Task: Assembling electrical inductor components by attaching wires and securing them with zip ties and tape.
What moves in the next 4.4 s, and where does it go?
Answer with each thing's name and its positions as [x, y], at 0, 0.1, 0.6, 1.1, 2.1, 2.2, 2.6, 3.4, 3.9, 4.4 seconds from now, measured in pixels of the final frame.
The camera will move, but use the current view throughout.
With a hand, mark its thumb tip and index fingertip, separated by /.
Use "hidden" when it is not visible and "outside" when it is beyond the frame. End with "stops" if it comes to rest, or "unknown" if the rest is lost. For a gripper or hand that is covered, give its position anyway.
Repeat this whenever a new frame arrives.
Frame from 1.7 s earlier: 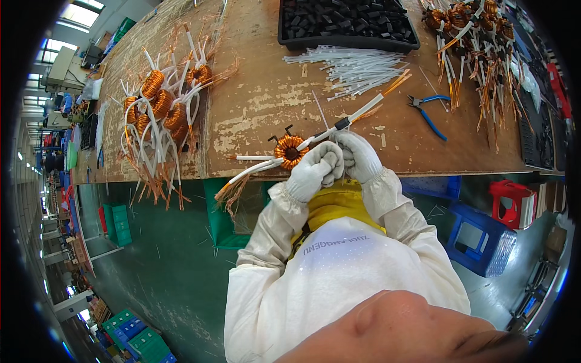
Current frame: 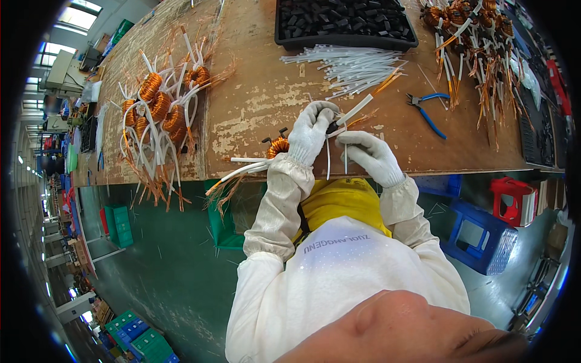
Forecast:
blue-handled cutting pliers: [423, 108] [423, 108] [423, 108] [423, 108] [423, 108] [423, 108] [423, 108] [423, 108] [423, 108] [431, 119]
white zip tie: [328, 158] [330, 157] [329, 160] [330, 159] [333, 166] [333, 169] [341, 181] [325, 138] [330, 157] hidden
white zip tie: [346, 157] [347, 150] [368, 148] [344, 127] [343, 130] [340, 130] [340, 132] [347, 142] [350, 150] [334, 130]
left hand: [328, 110]/[334, 109] [327, 108]/[333, 107] [327, 110]/[335, 109] [329, 111]/[340, 114] [337, 135]/[337, 129] [335, 137]/[335, 131] [342, 156]/[348, 149] [339, 153]/[345, 155] [317, 148]/[314, 125] [335, 130]/[340, 125]
right hand: [352, 147]/[341, 140] [353, 144]/[343, 136] [368, 143]/[354, 132] [353, 128]/[349, 128] [349, 132]/[346, 130] [354, 134]/[348, 131] [349, 137]/[337, 140] [360, 129]/[355, 129] [415, 138]/[429, 115] [429, 126]/[436, 117]

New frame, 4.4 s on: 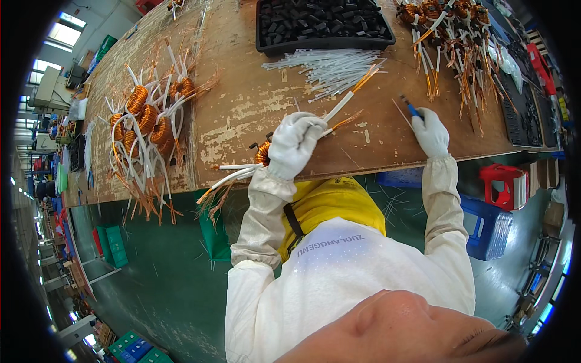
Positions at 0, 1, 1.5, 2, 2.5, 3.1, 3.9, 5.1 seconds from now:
copper toroidal inductor with white leads: [265, 154] [260, 154] [260, 156] [266, 157] [267, 157] [268, 158] [278, 158] [297, 159]
blue-handled cutting pliers: [414, 112] [324, 128] [321, 137] [319, 138] [322, 141] [336, 149] [412, 116] [345, 146]
white zip tie: [320, 130] [298, 115] [288, 115] [281, 114] [283, 114] [289, 117] hidden hidden
left hand: [321, 130]/[325, 124] [298, 115]/[309, 118] [283, 112]/[295, 115] [275, 111]/[289, 113] [278, 111]/[291, 113] [285, 115]/[297, 118] [283, 151]/[276, 124] [303, 163]/[313, 157]
right hand: [413, 119]/[419, 111] [348, 139]/[348, 117] [346, 149]/[342, 127] [347, 148]/[340, 127] [341, 149]/[332, 129] [349, 158]/[341, 136] [407, 125]/[415, 108] [360, 150]/[353, 131]

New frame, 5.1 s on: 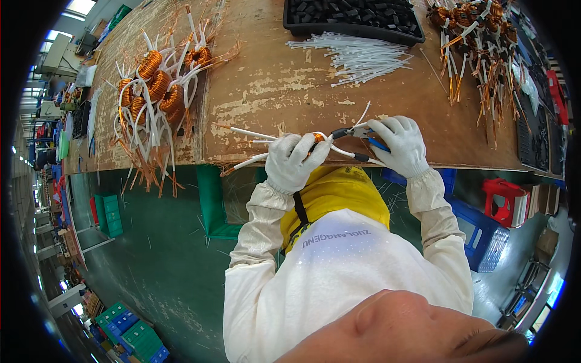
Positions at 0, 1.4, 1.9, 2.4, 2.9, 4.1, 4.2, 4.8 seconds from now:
copper toroidal inductor with white leads: [313, 143] [363, 144] [448, 101] hidden [487, 4] hidden hidden hidden
copper toroidal inductor with white leads: [149, 64] [149, 64] [149, 64] [149, 64] [149, 64] [149, 64] [152, 63] [250, 67]
blue-handled cutting pliers: [370, 136] [456, 127] stops
left hand: [319, 148]/[331, 143] [369, 158]/[393, 163] [322, 134]/[321, 111] [318, 135]/[317, 121] [317, 134]/[316, 120] [154, 109]/[142, 113] [156, 107]/[153, 113] [307, 122]/[317, 128]
right hand: [377, 143]/[374, 122] [373, 167]/[377, 133] [443, 123]/[442, 114] unknown

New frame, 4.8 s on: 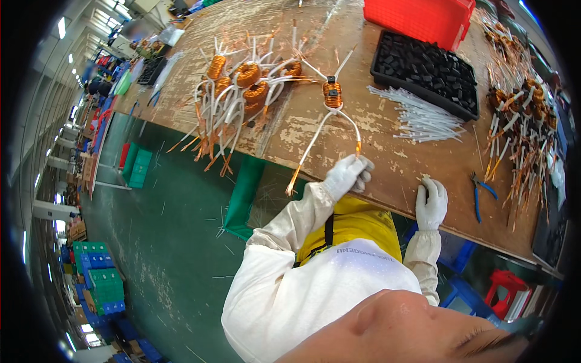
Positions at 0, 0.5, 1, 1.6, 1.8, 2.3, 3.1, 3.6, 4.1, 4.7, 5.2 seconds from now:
copper toroidal inductor with white leads: [332, 94] [376, 121] [360, 123] [359, 134] [350, 153] [368, 167] [368, 166] [367, 167] [370, 165] [372, 158] [373, 154]
left hand: [364, 159]/[369, 167] [350, 222]/[365, 193] [348, 196]/[353, 179] [376, 166]/[382, 153] [369, 160]/[366, 133] [370, 169]/[358, 151] [368, 168]/[364, 147] [368, 169]/[363, 147] [367, 167]/[365, 146] [367, 167]/[370, 155] [366, 169]/[371, 156]
right hand: [424, 186]/[426, 180] [402, 191]/[408, 173] [386, 175]/[390, 152] [386, 205]/[377, 186] [403, 206]/[391, 198] [431, 173]/[430, 159] [414, 166]/[416, 158] [429, 176]/[430, 171] [455, 124]/[458, 118] [432, 48]/[434, 37] [422, 49]/[429, 47]

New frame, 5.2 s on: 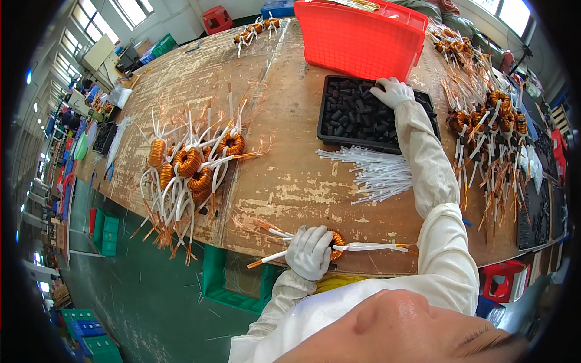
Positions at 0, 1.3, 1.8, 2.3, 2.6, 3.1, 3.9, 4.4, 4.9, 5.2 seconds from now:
copper toroidal inductor with white leads: [331, 245] [330, 243] [331, 244] [332, 242] [326, 242] [311, 233] [311, 233] [312, 236] [314, 238] [315, 240]
small black sleeve: hidden hidden [379, 104] [448, 159] [440, 241] hidden hidden [405, 244] [419, 241] [416, 239]
left hand: [328, 246]/[330, 233] [329, 246]/[330, 232] [329, 244]/[331, 232] [329, 240]/[332, 229] [376, 246]/[382, 232] [374, 227]/[381, 218] [375, 232]/[380, 225] [391, 230]/[392, 226] [404, 236]/[409, 229] [405, 240]/[415, 233]
right hand: [373, 88]/[380, 83] [398, 101]/[396, 98] [383, 110]/[379, 99] [453, 150]/[443, 150] [449, 233]/[439, 232] [394, 243]/[389, 238] [428, 227]/[423, 222] [415, 240]/[403, 236] [426, 240]/[425, 235] [423, 239]/[423, 234]

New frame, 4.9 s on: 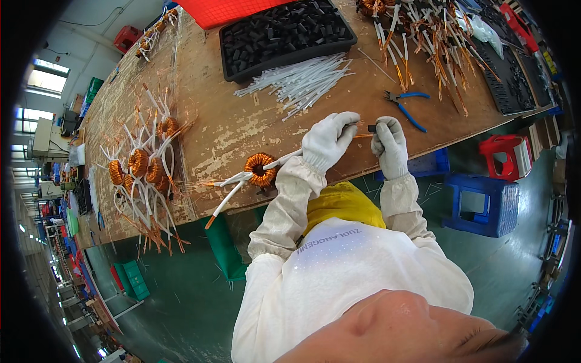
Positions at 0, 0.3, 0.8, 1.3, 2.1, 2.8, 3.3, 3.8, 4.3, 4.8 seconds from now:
small black sleeve: [372, 129] [368, 129] hidden hidden [372, 123] [369, 120] [365, 122] [363, 121] stops
left hand: [351, 130]/[353, 121] [352, 133]/[357, 121] [380, 150]/[375, 142] [371, 132]/[369, 129] [348, 125]/[350, 116] [349, 124]/[351, 120] [348, 122]/[350, 119] [348, 122]/[349, 117] stops
right hand: [379, 125]/[377, 122] [375, 125]/[374, 121] [362, 137]/[365, 128] [359, 141]/[359, 130] [382, 123]/[377, 117] [380, 119]/[373, 113] [375, 120]/[369, 113] [373, 118]/[365, 113] stops

